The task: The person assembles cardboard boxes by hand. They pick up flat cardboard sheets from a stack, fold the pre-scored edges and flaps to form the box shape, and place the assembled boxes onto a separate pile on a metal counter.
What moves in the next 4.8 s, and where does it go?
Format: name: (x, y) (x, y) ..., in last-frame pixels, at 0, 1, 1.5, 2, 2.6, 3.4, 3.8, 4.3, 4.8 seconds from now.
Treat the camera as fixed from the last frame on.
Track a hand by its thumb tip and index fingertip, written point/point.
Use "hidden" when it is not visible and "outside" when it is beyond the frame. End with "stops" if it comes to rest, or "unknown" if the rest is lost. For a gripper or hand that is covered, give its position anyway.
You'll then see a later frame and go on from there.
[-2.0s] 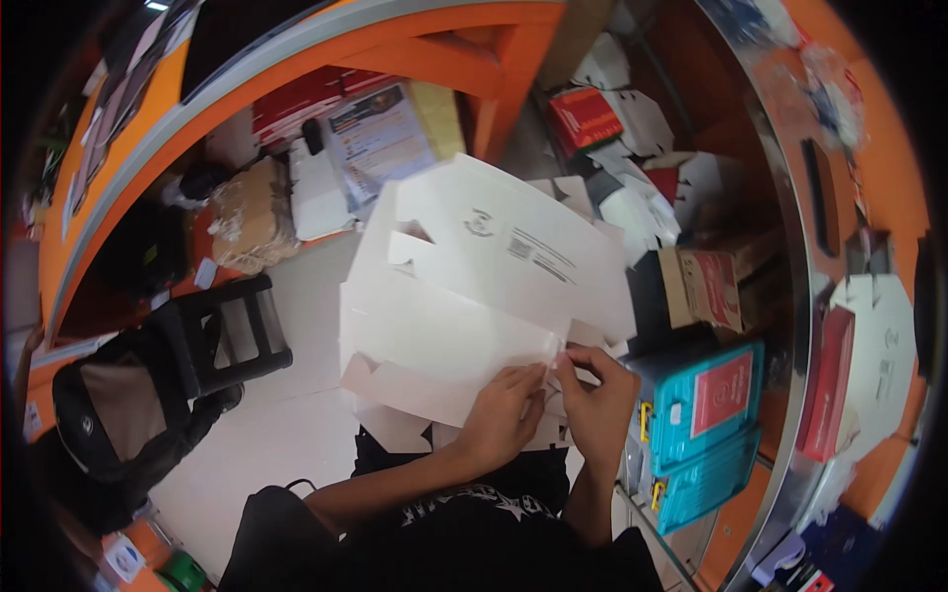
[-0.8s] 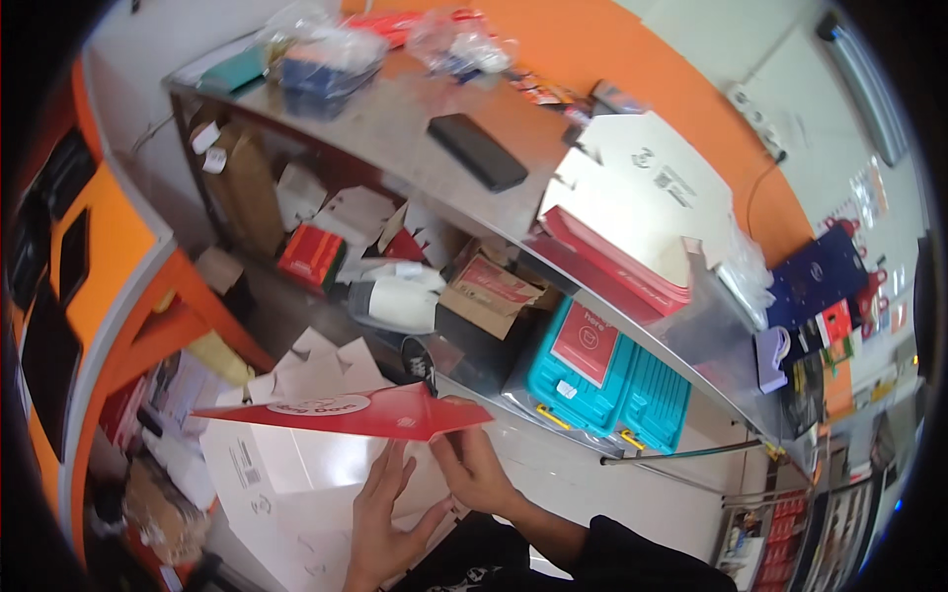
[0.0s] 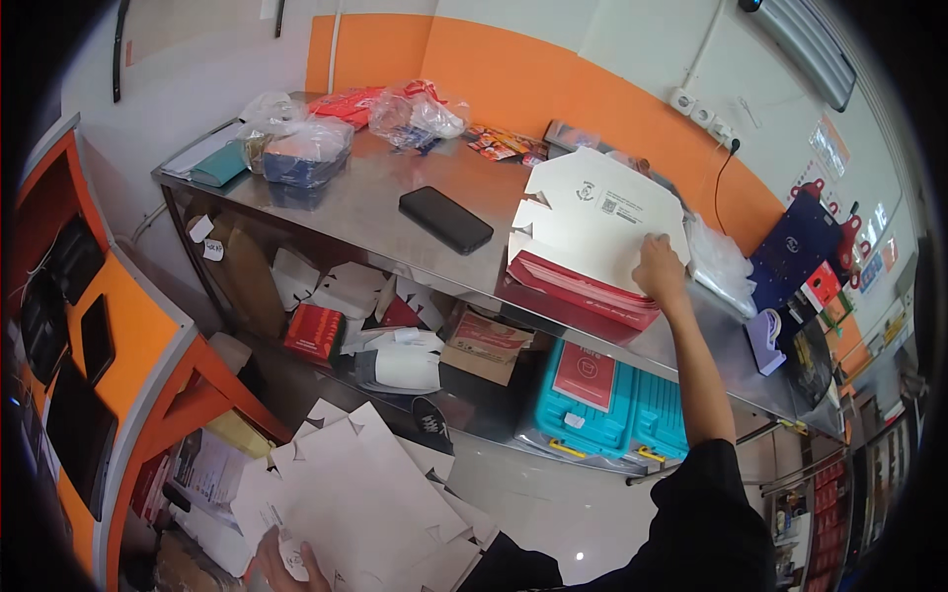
white and red cardboard box blank: (355, 511) (355, 511) (352, 516) (335, 535) (321, 518) (318, 498) (360, 501) (366, 514) (368, 531)
left hand: (308, 546)/(275, 527) (313, 557)/(249, 552) (305, 567)/(252, 561) outside/(234, 582) (332, 505)/(346, 490) (386, 508)/(390, 493) (438, 512)/(434, 500) (438, 506)/(429, 496) (434, 517)/(410, 492)
right hand: (643, 270)/(646, 250) (426, 451)/(428, 415) (406, 479)/(408, 440) (404, 462)/(395, 427) (440, 557)/(379, 530) (417, 523)/(390, 482) (403, 437)/(398, 428) (412, 479)/(413, 475) (413, 502)/(414, 499)

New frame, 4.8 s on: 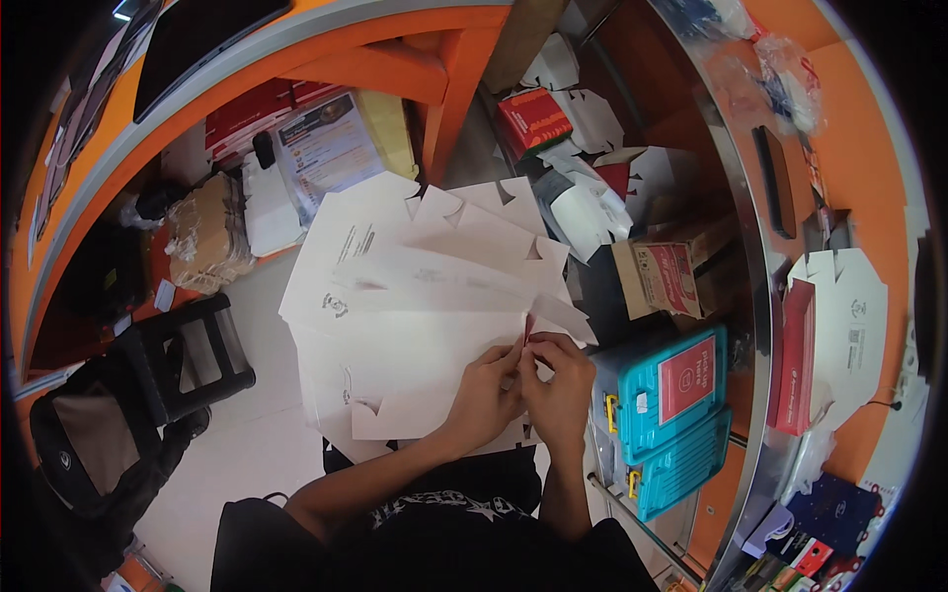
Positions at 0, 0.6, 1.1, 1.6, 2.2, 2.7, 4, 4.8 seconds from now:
white and red cardboard box blank: (452, 333) (544, 321) (842, 304) (822, 341) stops
white and red cardboard box blank: (348, 244) (348, 244) (348, 244) (348, 244) (348, 244) (423, 308) (495, 232) (523, 239)
left hand: (527, 382)/(530, 339) (532, 442)/(545, 379) (387, 295)/(369, 242) (352, 284)/(296, 237) (346, 292)/(286, 246) (307, 316)/(287, 281) (577, 372)/(588, 346) (604, 388)/(615, 357)
right hand: (529, 354)/(531, 351) (607, 360)/(613, 355) (840, 377)/(841, 378) (821, 399)/(838, 390) (830, 368)/(818, 364) (575, 324)/(605, 288) (558, 420)/(583, 357) (593, 406)/(619, 352)

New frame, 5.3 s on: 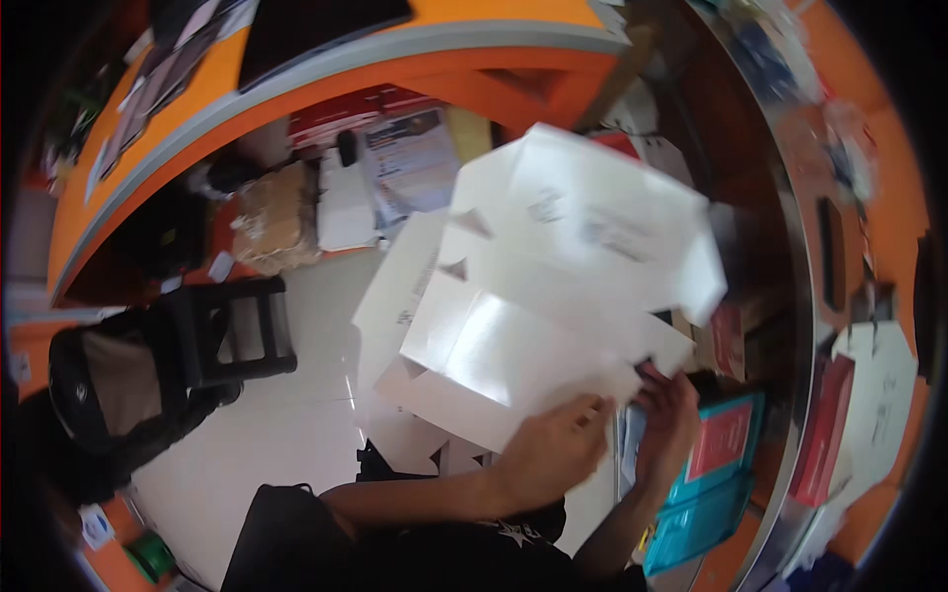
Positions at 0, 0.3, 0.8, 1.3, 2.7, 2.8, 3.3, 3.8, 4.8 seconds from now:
white and red cardboard box blank: (548, 296) (532, 329) (521, 346) (499, 336) (856, 395) (860, 397) (875, 409) (879, 410) (859, 414)
left hand: (598, 440)/(614, 404) (572, 426)/(579, 402) (571, 415)/(578, 394) (560, 424)/(581, 391) (559, 471)/(592, 444) (546, 449)/(575, 421) (519, 360)/(530, 337) (528, 365)/(540, 344) (453, 303)/(447, 267)
right hand: (685, 399)/(666, 366) (636, 348)/(625, 353) (593, 398)/(596, 395) (581, 396)/(585, 394) (839, 451)/(846, 450) (841, 452)/(849, 453) (853, 383)/(840, 364) (868, 377)/(849, 383) (844, 456)/(840, 473)

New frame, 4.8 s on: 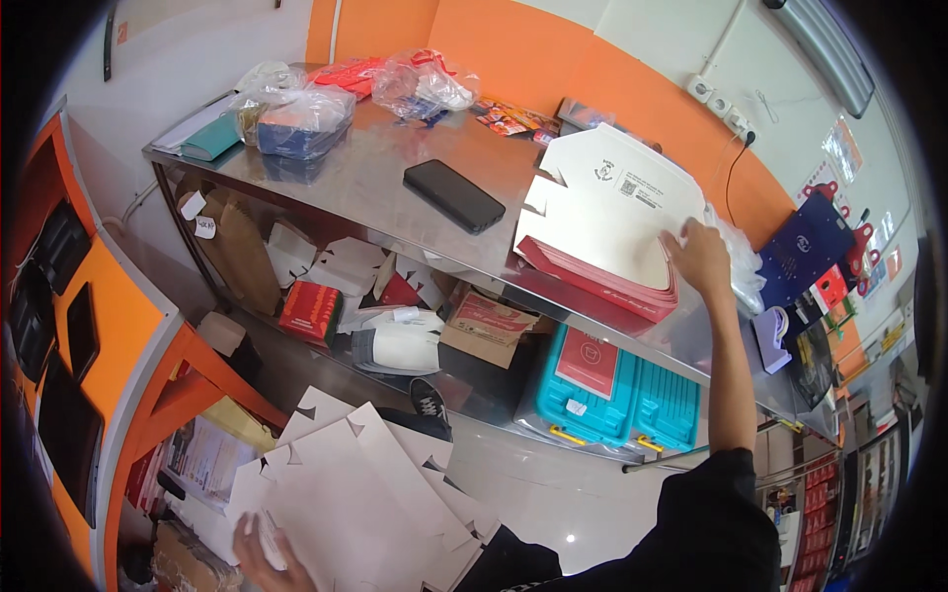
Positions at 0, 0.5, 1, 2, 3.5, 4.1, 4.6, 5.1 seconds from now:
white and red cardboard box blank: (353, 506) (353, 506) (344, 502) (349, 464) (330, 486) (356, 495) (369, 508) (367, 500)
left hand: (282, 537)/(257, 522) (290, 548)/(236, 545) (282, 559)/(235, 550) (270, 522)/(248, 504) (374, 489)/(392, 504) (438, 502)/(415, 486) (432, 507)/(411, 488) (436, 504)/(408, 482)
right hand: (652, 240)/(671, 245) (670, 249)/(674, 239) (399, 437)/(404, 400) (420, 437)/(405, 408) (423, 518)/(391, 479) (413, 425)/(396, 439) (402, 475)/(398, 467) (382, 473)/(391, 469)

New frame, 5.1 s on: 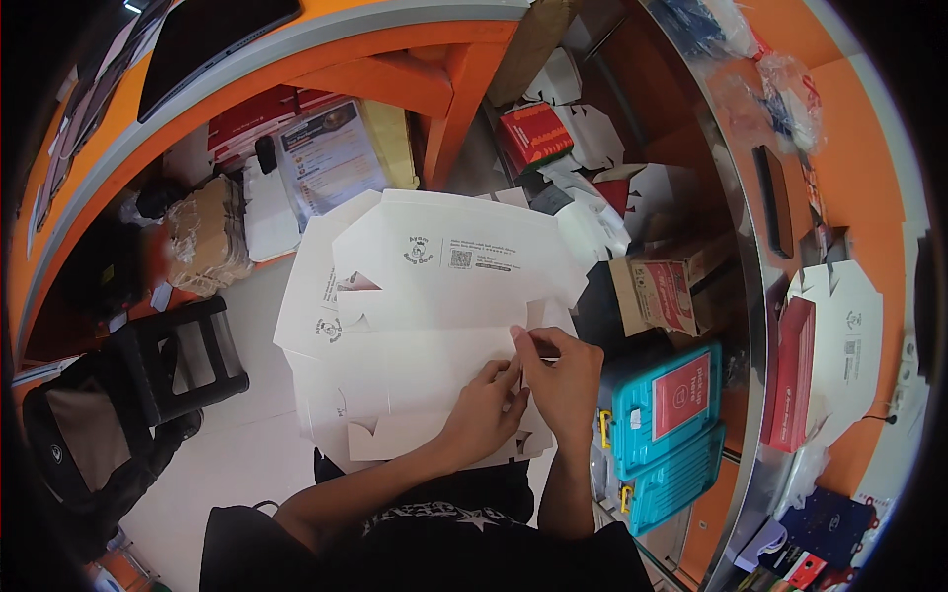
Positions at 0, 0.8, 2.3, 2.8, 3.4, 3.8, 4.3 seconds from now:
white and red cardboard box blank: (452, 326) (442, 339) (844, 344) (854, 355) (849, 357) (849, 353) (849, 367)
left hand: (524, 396)/(521, 356) (516, 398)/(522, 358) (427, 357)/(430, 319) stops
right hand: (528, 333)/(531, 335) (514, 361)/(518, 360) (797, 390)/(805, 392) (805, 409)/(806, 417) (795, 407)/(796, 414) (809, 401)/(804, 409) (806, 424)/(806, 421)

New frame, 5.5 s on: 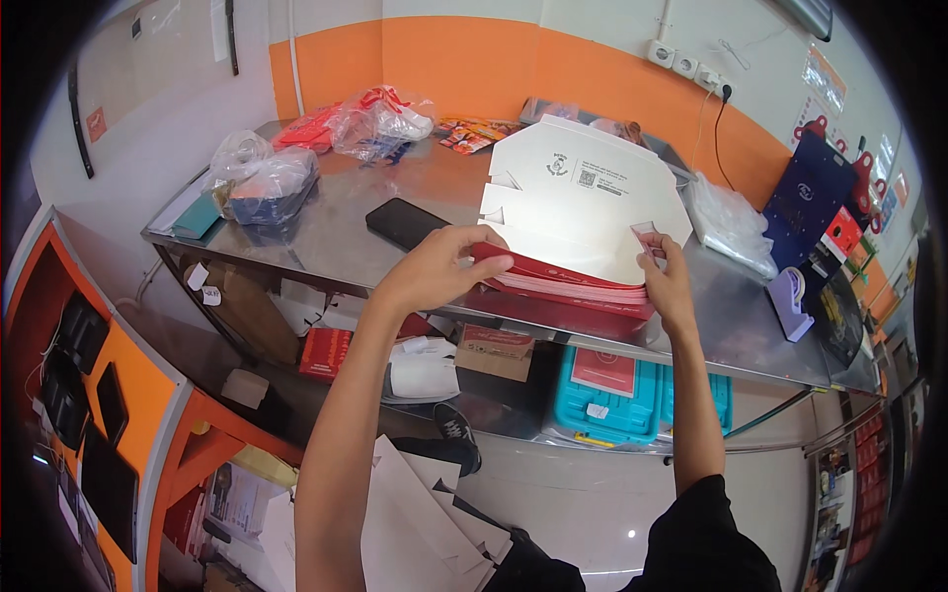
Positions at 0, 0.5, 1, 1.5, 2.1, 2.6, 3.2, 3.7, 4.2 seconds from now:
white and red cardboard box blank: (578, 210) (577, 207) (583, 216) (574, 215) (535, 259) stops
white and red cardboard box blank: (393, 525) (393, 525) (393, 525) (393, 525) (393, 525) (393, 525) (365, 549) (353, 545) (366, 433)
left hand: (501, 251)/(497, 256) (524, 229)/(515, 230) (561, 261)/(516, 258) (703, 251)/(660, 283) (680, 252)/(674, 237) (310, 582)/(277, 585) outside outside/(241, 575) (268, 530)/(252, 509)
right hand: (643, 259)/(644, 241) (640, 260)/(641, 240) (660, 239)/(655, 236) (694, 260)/(666, 251) (678, 247)/(661, 242) (475, 457)/(467, 432) (419, 481)/(415, 443) (416, 463)/(405, 420) (433, 428)/(433, 397)

